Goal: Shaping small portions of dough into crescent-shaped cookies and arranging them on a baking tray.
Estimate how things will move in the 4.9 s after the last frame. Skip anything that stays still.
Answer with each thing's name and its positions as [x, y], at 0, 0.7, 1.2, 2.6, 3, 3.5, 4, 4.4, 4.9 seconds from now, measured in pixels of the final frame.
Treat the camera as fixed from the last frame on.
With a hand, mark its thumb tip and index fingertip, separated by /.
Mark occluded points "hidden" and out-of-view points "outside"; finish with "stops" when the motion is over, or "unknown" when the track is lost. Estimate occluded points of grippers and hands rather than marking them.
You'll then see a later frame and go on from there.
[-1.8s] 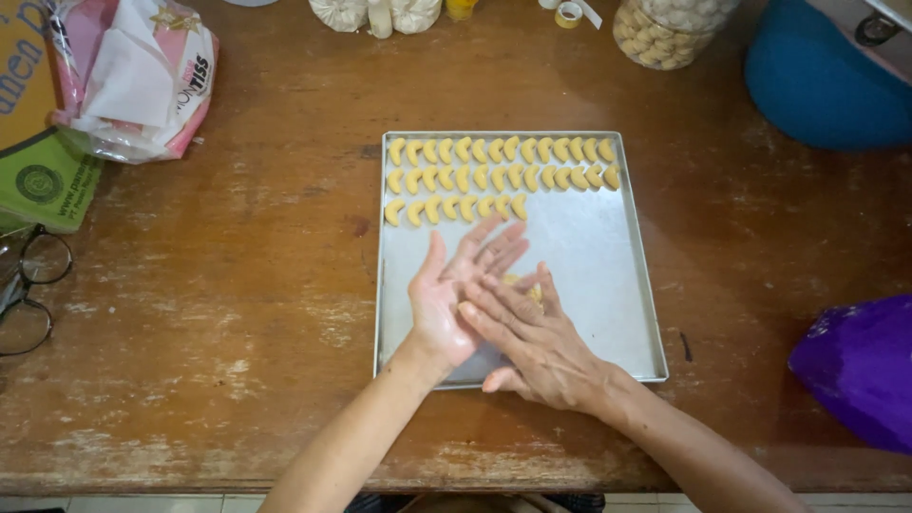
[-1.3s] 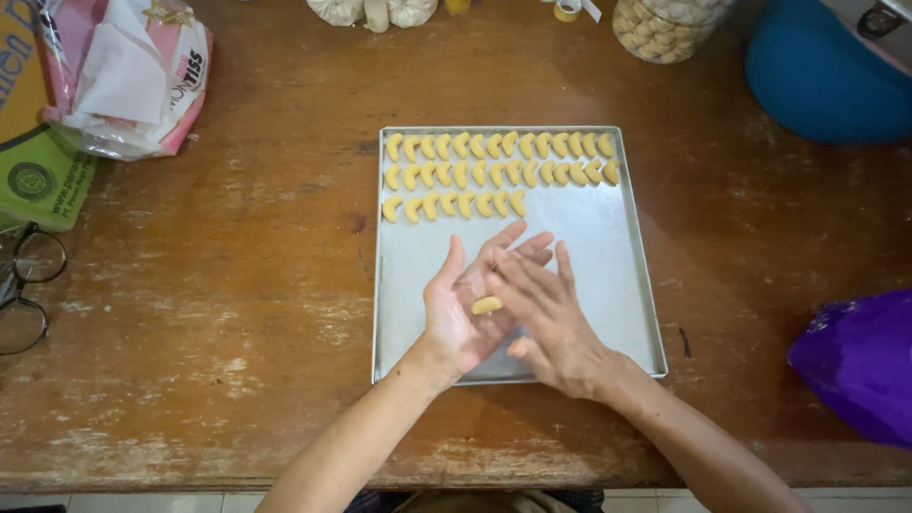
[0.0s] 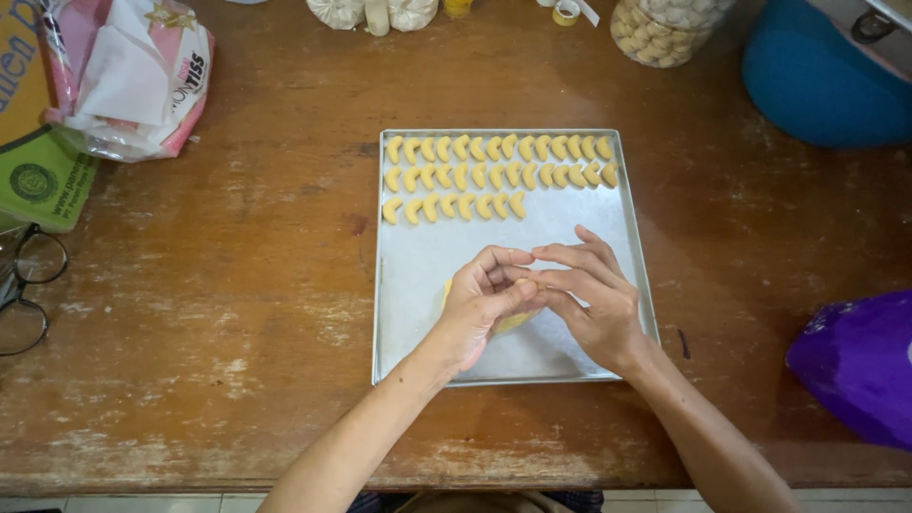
small yellow dough piece: hidden [505, 265] [518, 265] [540, 279] [537, 277] [543, 274] [538, 276] [501, 297] [484, 294]
left hand: [530, 283]/[532, 263] [503, 263]/[506, 251] [509, 265]/[516, 250] [534, 288]/[546, 269] [533, 286]/[536, 259] [528, 282]/[541, 260] [518, 268]/[544, 264] [467, 240]/[527, 239] [440, 235]/[515, 226]
right hand: [533, 294]/[533, 276] [561, 268]/[562, 254] [537, 293]/[533, 265] [551, 281]/[549, 263] [543, 287]/[540, 268] [548, 281]/[547, 258] [553, 280]/[550, 262] [509, 312]/[506, 295] [484, 345]/[479, 290]

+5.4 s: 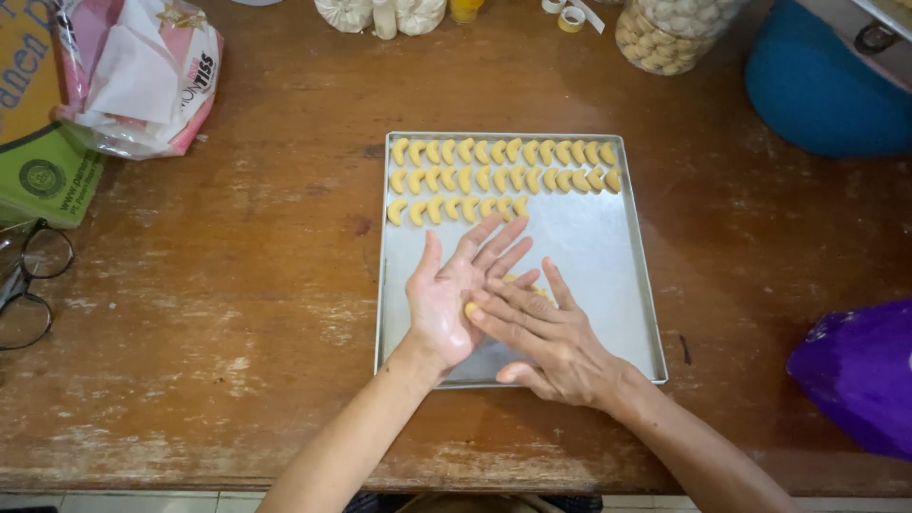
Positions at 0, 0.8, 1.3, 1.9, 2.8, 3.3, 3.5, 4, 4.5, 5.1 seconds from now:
small yellow dough piece: [473, 309] [480, 308] [473, 316] [500, 311] [546, 284] [546, 281] [546, 277] [543, 214] [534, 210] [537, 209]
left hand: [425, 230]/[501, 216] [452, 238]/[527, 233] [439, 236]/[510, 223] [475, 246]/[536, 244] [528, 280]/[539, 289] [529, 281]/[542, 286] [529, 281]/[546, 278] [534, 292]/[550, 281] [536, 292]/[551, 283] [504, 260]/[513, 253]
right hand: [500, 376]/[477, 316] [489, 350]/[482, 292] [495, 383]/[471, 317] [513, 319]/[511, 305] [553, 288]/[555, 276] [554, 288]/[553, 271] [554, 285]/[552, 267] [549, 216]/[545, 201] [543, 209]/[539, 198] [550, 280]/[543, 267]

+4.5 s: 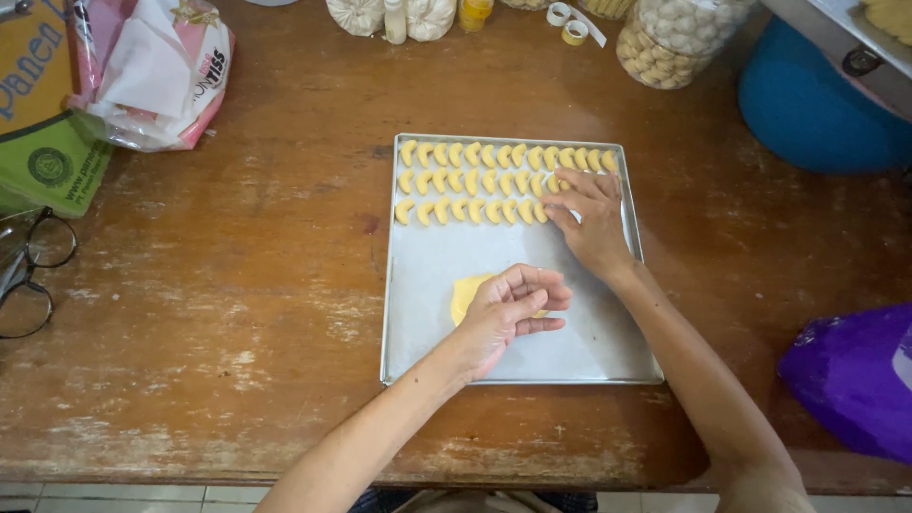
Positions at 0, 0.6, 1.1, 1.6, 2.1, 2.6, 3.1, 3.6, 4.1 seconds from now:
left hand: [544, 290]/[558, 282] [513, 258]/[522, 252] [508, 259]/[517, 259] [513, 264]/[520, 264] [514, 265]/[521, 265] [515, 268]/[521, 265] [546, 288]/[551, 263] [538, 281]/[544, 262] [535, 280]/[538, 274]
right hand: [548, 212]/[545, 202] [555, 280]/[548, 268] [538, 305]/[533, 285] [543, 288]/[538, 275] [545, 286]/[543, 279] [550, 292]/[542, 278] [563, 276]/[560, 269] [555, 287]/[548, 268] [559, 279]/[555, 274]

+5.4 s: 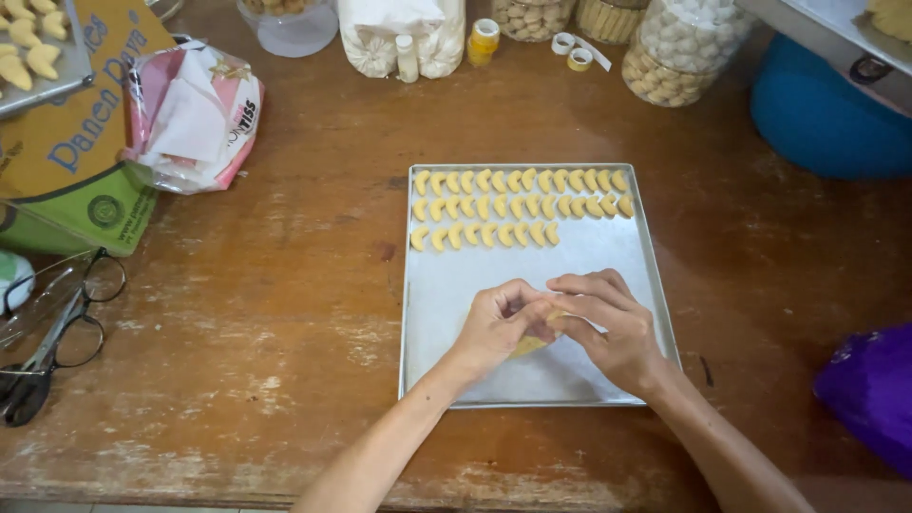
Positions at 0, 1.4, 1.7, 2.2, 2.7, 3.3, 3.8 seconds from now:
small yellow dough piece: [554, 315] hidden [489, 326] [488, 326] [487, 326] [530, 319] [558, 296]
left hand: [543, 306]/[548, 312] [475, 256]/[538, 245] [446, 245]/[514, 229] [473, 254]/[545, 249] [448, 251]/[514, 235] [494, 261]/[551, 257] [540, 286]/[550, 287]
right hand: [555, 320]/[553, 297] [510, 375]/[499, 312] [519, 396]/[494, 333] [515, 381]/[497, 311] [513, 406]/[487, 330] [548, 327]/[542, 315] [569, 308]/[570, 270]

